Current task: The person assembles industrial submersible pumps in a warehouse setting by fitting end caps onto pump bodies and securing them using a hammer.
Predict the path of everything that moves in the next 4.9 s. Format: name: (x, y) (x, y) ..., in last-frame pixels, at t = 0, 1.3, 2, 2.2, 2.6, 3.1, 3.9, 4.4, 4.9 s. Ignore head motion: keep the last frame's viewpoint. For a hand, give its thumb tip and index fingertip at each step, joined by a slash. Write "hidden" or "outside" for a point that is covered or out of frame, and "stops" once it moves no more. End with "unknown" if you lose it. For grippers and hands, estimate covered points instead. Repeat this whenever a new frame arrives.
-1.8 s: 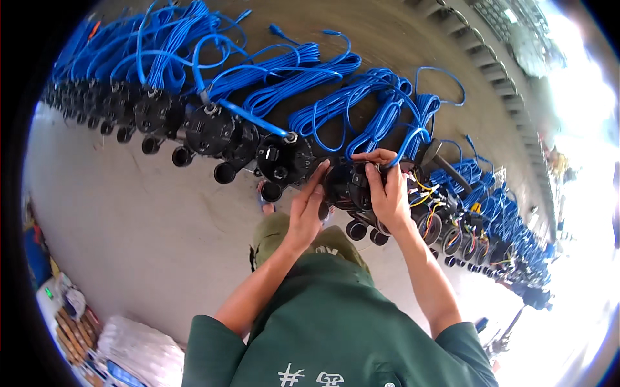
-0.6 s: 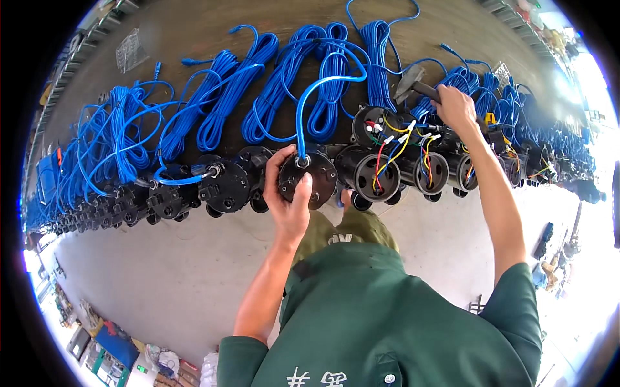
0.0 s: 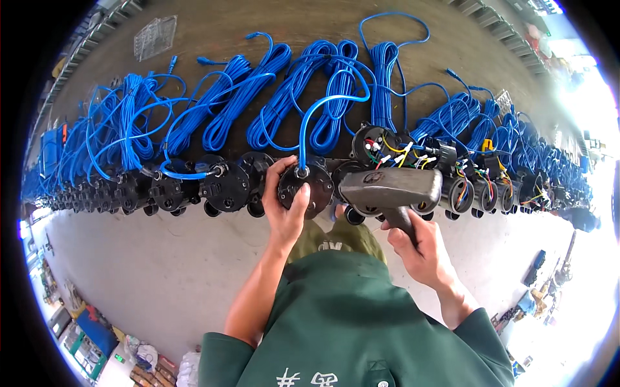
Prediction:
steel hammer with dark handle: (393, 196) (397, 188) (315, 182) (397, 185) (407, 224) (371, 226) (360, 213) (357, 220) (363, 226)
black pump end cap with blue cable: (305, 188) (319, 175) (317, 174) (322, 175) (309, 174) (305, 183) (297, 192) stops
left hand: (304, 186)/(293, 162) (332, 200)/(294, 157) (330, 197)/(296, 154) (332, 201)/(299, 158) (310, 207)/(282, 185) (317, 204)/(311, 203) (316, 205)/(310, 206) (316, 210)/(311, 192) (317, 210)/(311, 198)
right hand: (384, 231)/(388, 227) (378, 231)/(382, 223) (342, 210)/(354, 208) (377, 211)/(382, 211) (384, 242)/(386, 239) (362, 248)/(367, 260) (350, 235)/(355, 252) (349, 245)/(354, 257) (352, 249)/(356, 261)

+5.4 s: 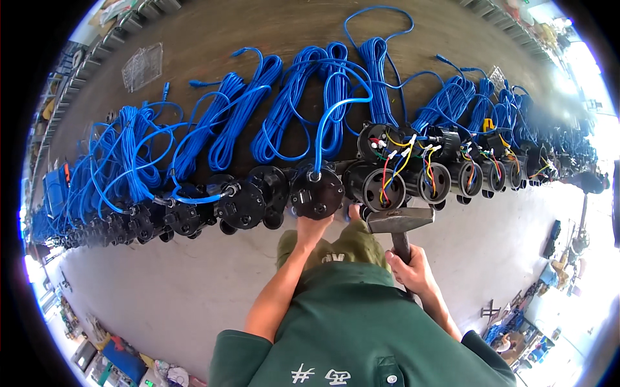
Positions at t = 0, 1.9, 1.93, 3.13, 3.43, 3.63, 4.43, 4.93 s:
steel hammer with dark handle: (399, 227) (405, 235) (406, 237) (496, 176) (508, 177) stops
black pump end cap with blue cable: (378, 142) (378, 142) (378, 142) (380, 137) (365, 137) (391, 134) (429, 148) (418, 143)
left hand: (334, 208)/(323, 195) (314, 226)/(310, 226) (311, 228)/(307, 228) (380, 138)/(373, 119) (355, 129)/(353, 124) (369, 133)/(371, 111) (417, 173)/(390, 153) (406, 160)/(391, 144)
right hand: (387, 253)/(393, 262) (390, 257)/(399, 264) (393, 258)/(401, 264) (496, 191)/(505, 181) (491, 177)/(499, 162) (466, 154)/(450, 146) (427, 111)/(402, 120) (422, 110)/(401, 113)

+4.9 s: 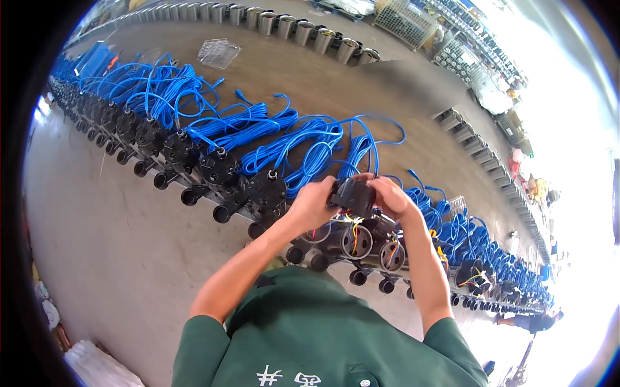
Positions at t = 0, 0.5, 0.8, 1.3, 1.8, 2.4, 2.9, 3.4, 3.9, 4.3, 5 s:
black pump end cap with blue cable: (354, 196) (361, 202) (358, 209) (342, 219) (342, 217) (332, 214) (330, 219) (326, 219) (319, 224) (309, 224) (309, 228)
left hand: (341, 210)/(335, 194) (333, 231)/(335, 227) (344, 253)/(330, 239) (332, 245)/(308, 239) (317, 230)/(312, 216) (319, 233)/(310, 202) (323, 247)/(306, 207) (313, 239)/(304, 210) (292, 229)/(303, 213) (303, 221)/(301, 197) (308, 227)/(308, 206)
right hand: (366, 177)/(353, 179) (365, 188)/(352, 187) (363, 188)/(349, 187) (348, 191)/(337, 191) (347, 186)/(340, 188) (348, 191)/(341, 185) (340, 192)/(338, 192) (340, 192)/(339, 192) (325, 202)/(327, 201) (305, 210)/(309, 200) (429, 293)/(441, 277)

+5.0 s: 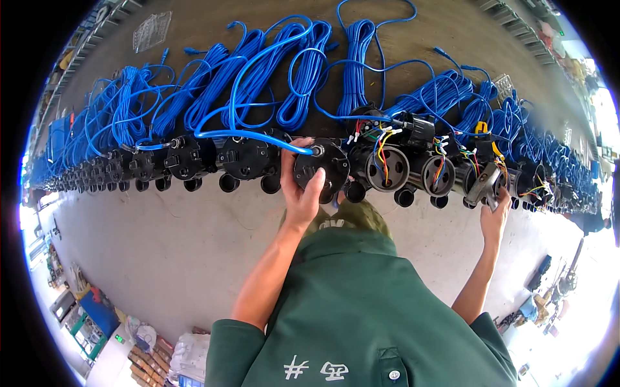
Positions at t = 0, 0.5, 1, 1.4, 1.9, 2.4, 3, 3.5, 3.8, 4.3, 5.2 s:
steel hammer with dark handle: (484, 187) (493, 188) (395, 185) (393, 174) (411, 199) (456, 177) (341, 169) (383, 169) (417, 218) (431, 200) (409, 209)
left hand: (318, 170)/(310, 142) (317, 173)/(314, 140) (320, 174)/(315, 140) (321, 173)/(316, 140) (348, 193)/(314, 138) (354, 189)/(322, 138) (348, 187)/(317, 137) (340, 185)/(309, 141) (329, 201)/(316, 187) (333, 190)/(327, 188) (334, 193)/(326, 179)
right hand: (488, 207)/(500, 187) (477, 211)/(478, 216) (389, 215)/(397, 220) (388, 211)/(397, 205) (378, 230)/(383, 210) (409, 199)/(410, 198) (350, 204)/(359, 195) (380, 207)/(391, 214) (392, 232)/(394, 233) (404, 212)/(399, 232) (393, 229)/(393, 243)

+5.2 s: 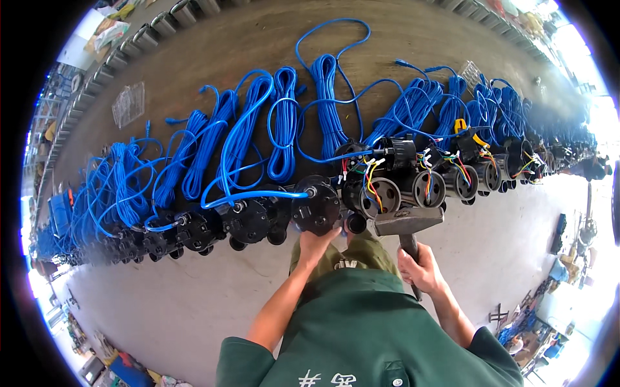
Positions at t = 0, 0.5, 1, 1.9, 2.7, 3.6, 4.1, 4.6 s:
steel hammer with dark handle: (409, 228) (392, 230) (411, 228) (475, 195) (475, 173) (483, 176) stops
black pump end cap with blue cable: (399, 153) (399, 153) (399, 153) (399, 153) (399, 153) (349, 166) (391, 154) (397, 147)
left hand: (337, 229)/(327, 217) (336, 228)/(326, 212) (324, 224)/(326, 212) (321, 258)/(316, 249) (374, 111)/(370, 86) (331, 149)/(325, 130) (366, 141)/(358, 127) (349, 163)/(358, 167)
right hand: (398, 252)/(401, 263) (387, 253)/(392, 262) (401, 251)/(405, 261) (477, 210)/(488, 206) (484, 187)/(493, 175) (368, 165)/(363, 158) (396, 96)/(401, 97) (386, 116)/(375, 121)

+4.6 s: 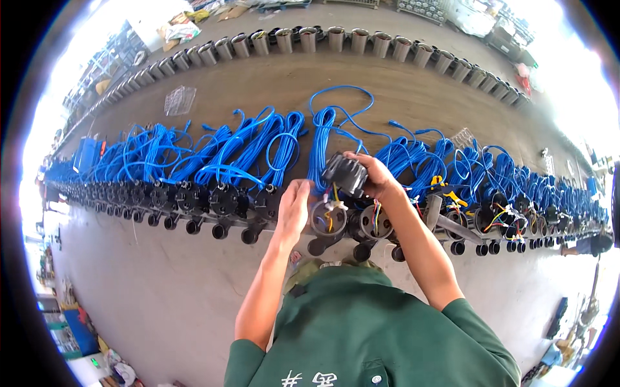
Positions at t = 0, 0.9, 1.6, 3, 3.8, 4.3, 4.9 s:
black pump end cap with blue cable: (346, 174) (347, 202) (349, 203) (323, 217) (326, 218) (327, 215) (328, 222)
left hand: (306, 179)/(316, 188) (342, 222)/(328, 217) (340, 220)/(312, 194) (311, 227)/(312, 208) (340, 255)/(327, 252) (329, 222)/(314, 204) (330, 218)/(326, 201)
right hand: (349, 154)/(339, 157) (344, 174)/(340, 177) (357, 171)/(352, 177) (319, 202)/(319, 198) (319, 204)/(319, 200) (326, 201)/(324, 198) (455, 248)/(460, 221)

